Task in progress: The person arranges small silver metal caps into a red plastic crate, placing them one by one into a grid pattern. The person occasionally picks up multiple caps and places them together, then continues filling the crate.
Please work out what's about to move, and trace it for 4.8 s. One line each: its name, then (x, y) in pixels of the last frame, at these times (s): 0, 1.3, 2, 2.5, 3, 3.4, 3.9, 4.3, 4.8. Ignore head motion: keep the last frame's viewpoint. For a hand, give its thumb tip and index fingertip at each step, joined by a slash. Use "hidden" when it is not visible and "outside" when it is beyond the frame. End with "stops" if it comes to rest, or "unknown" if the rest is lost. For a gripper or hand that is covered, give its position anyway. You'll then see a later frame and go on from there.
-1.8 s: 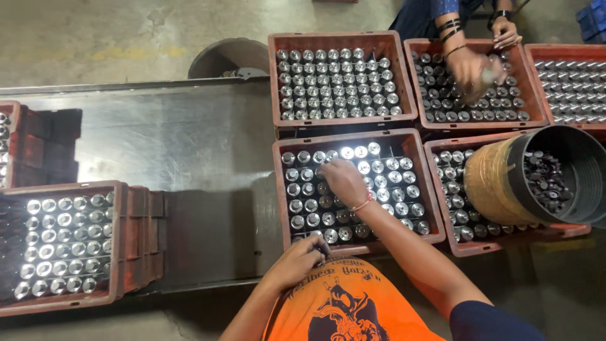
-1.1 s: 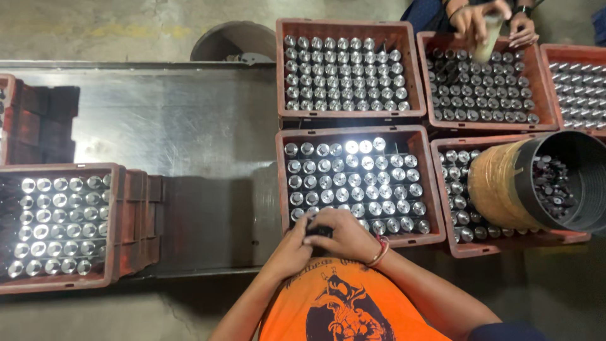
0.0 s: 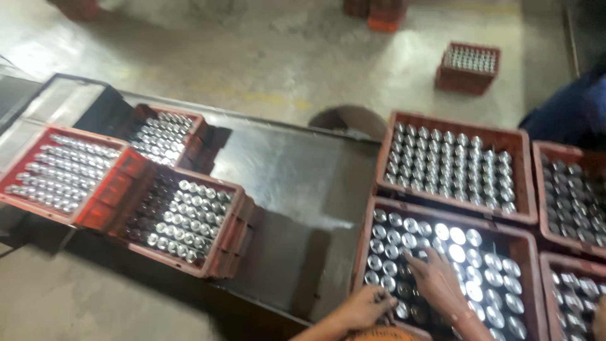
handful of small dark caps: (384, 298) (372, 324) (377, 326) (373, 329) (381, 330) (380, 333) (375, 334) (376, 329) outside
left hand: (397, 301)/(393, 308) (383, 329)/(387, 310) (390, 328)/(387, 328) (375, 332)/(383, 330) (386, 333)/(383, 311) (392, 334)/(392, 332) (390, 338)/(391, 339) (393, 337)/(388, 338) outside
right hand: (411, 269)/(405, 255) (406, 287)/(404, 279) (403, 302)/(405, 295) (403, 309)/(399, 295) (395, 333)/(396, 328) (411, 308)/(414, 309) (404, 323)/(404, 321) (401, 322)/(402, 319) (424, 321)/(428, 317)

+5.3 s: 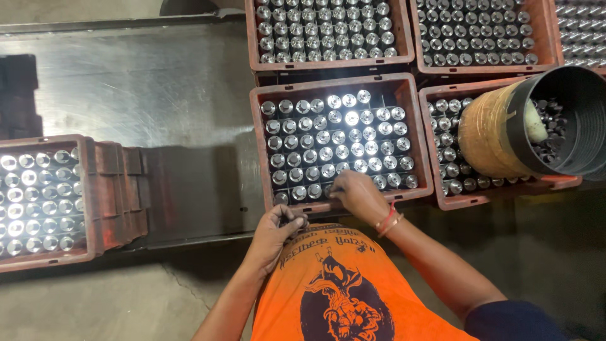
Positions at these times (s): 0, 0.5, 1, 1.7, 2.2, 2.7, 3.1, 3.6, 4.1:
handful of small dark caps: (289, 222) (292, 215) (298, 226) (315, 230) (312, 234) (312, 192) (298, 184) (300, 171) (306, 170)
left hand: (301, 220)/(293, 219) (306, 218)/(299, 218) (304, 229)/(309, 224) (315, 217)/(320, 219) (319, 227)/(323, 227) (319, 191)/(311, 186) (303, 173)/(306, 165) (309, 160)/(312, 163) (311, 168)/(310, 163)
right hand: (331, 193)/(331, 191) (317, 207)/(312, 194) (328, 190)/(329, 178) (328, 182)/(327, 181) (327, 166)/(326, 160) (321, 183)/(319, 180) (316, 140)/(319, 137) (325, 158)/(320, 139) (316, 165)/(319, 162)

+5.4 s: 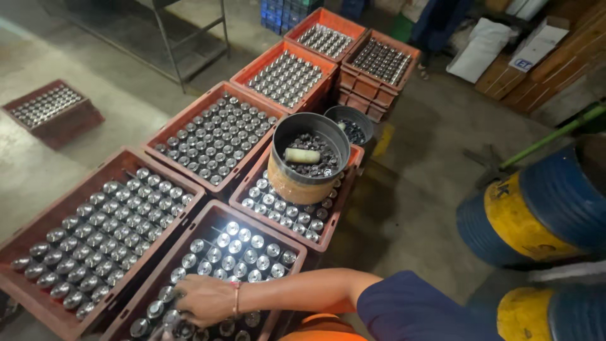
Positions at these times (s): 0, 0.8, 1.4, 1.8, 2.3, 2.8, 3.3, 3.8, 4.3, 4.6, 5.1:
handful of small dark caps: hidden outside outside (187, 330) (174, 340) outside (177, 336) (175, 336) (174, 337) (173, 337) (177, 334)
left hand: (169, 314)/(164, 310) (172, 321)/(163, 315) (170, 323)/(155, 313) (191, 327)/(166, 317) (169, 328)/(159, 328) outside/(141, 323) (182, 334)/(157, 314) (184, 303)/(159, 289) (184, 318)/(150, 304) (190, 322)/(155, 309) (194, 328)/(167, 311)
right hand: (183, 326)/(179, 316) (163, 302)/(157, 299) outside/(162, 339) (182, 313)/(183, 304) (175, 281)/(172, 279) outside/(172, 340) (174, 266)/(179, 258) (192, 282)/(184, 270) outside (174, 266)/(180, 258) (183, 259)/(181, 258)

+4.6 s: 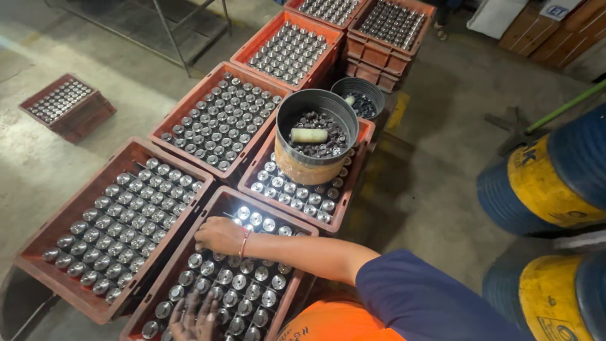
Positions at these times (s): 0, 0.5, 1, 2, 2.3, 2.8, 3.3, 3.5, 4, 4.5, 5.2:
handful of small dark caps: hidden hidden hidden hidden hidden hidden hidden (325, 125) (316, 124) (257, 205) (234, 325)
left hand: (210, 303)/(177, 292) (214, 309)/(188, 294) (213, 304)/(192, 291) (225, 295)/(213, 286) (308, 194)/(301, 178) (333, 168)/(325, 159) (326, 135)/(322, 135) (320, 118)/(317, 126) (307, 108)/(315, 119) (246, 194)/(254, 195) (223, 316)/(226, 311)
right hand: (190, 252)/(195, 245) (197, 246)/(196, 245) (202, 227)/(200, 223) (232, 241)/(221, 234) (327, 130)/(325, 127) (321, 113)/(321, 107) (319, 114)/(319, 108) (324, 107)/(321, 104) (319, 115)/(318, 110) (271, 179)/(270, 175) (208, 265)/(200, 266)

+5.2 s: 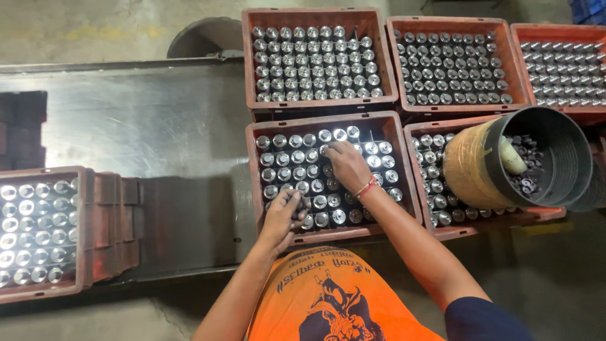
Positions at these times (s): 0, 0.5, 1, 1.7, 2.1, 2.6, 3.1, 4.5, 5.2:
handful of small dark caps: (297, 207) (311, 196) (313, 197) (312, 198) (312, 197) (313, 203) (308, 200) (302, 203) (310, 208)
left hand: (298, 195)/(302, 194) (313, 181)/(313, 182) (315, 182)/(316, 184) (316, 187)/(319, 187) (319, 188)/(317, 189) (318, 196)/(322, 192) (316, 190)/(321, 190) (306, 186)/(308, 192) (309, 192)/(319, 194)
right hand: (328, 155)/(322, 149) (317, 192)/(319, 187) (341, 148)/(341, 150) (344, 145)/(349, 142) (323, 190)/(324, 184) (337, 145)/(341, 141) (349, 146)/(353, 146) (333, 181)/(329, 169) (346, 170)/(347, 168)

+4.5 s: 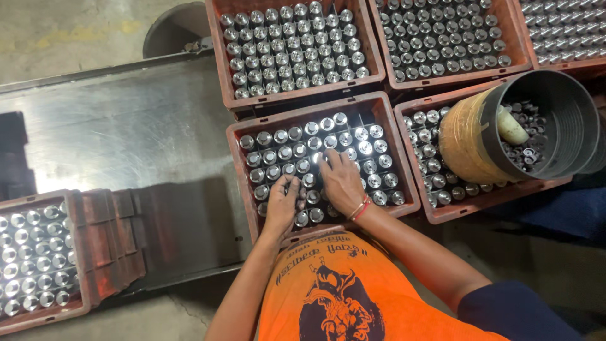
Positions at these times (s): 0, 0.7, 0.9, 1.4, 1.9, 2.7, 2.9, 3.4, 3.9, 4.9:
handful of small dark caps: (296, 196) (305, 201) (303, 201) (302, 195) (310, 205) (305, 201) (313, 197) (315, 199) (308, 192) (302, 191)
left hand: (298, 179)/(301, 184) (301, 185)/(312, 185) (302, 187)/(308, 184) (310, 183)/(305, 182) (319, 191)/(317, 193) (312, 193)/(318, 185) (319, 190)/(321, 182) (320, 192)/(322, 189) (327, 194)/(318, 192) (315, 192)/(301, 191)
right hand: (325, 171)/(320, 159) (337, 157)/(338, 155) (340, 167)/(338, 160) (324, 181)/(328, 173) (328, 187)/(326, 185) (351, 172)/(351, 167) (345, 171)/(345, 163) (345, 170)/(348, 162) (342, 144)/(344, 142) (327, 195)/(323, 183)

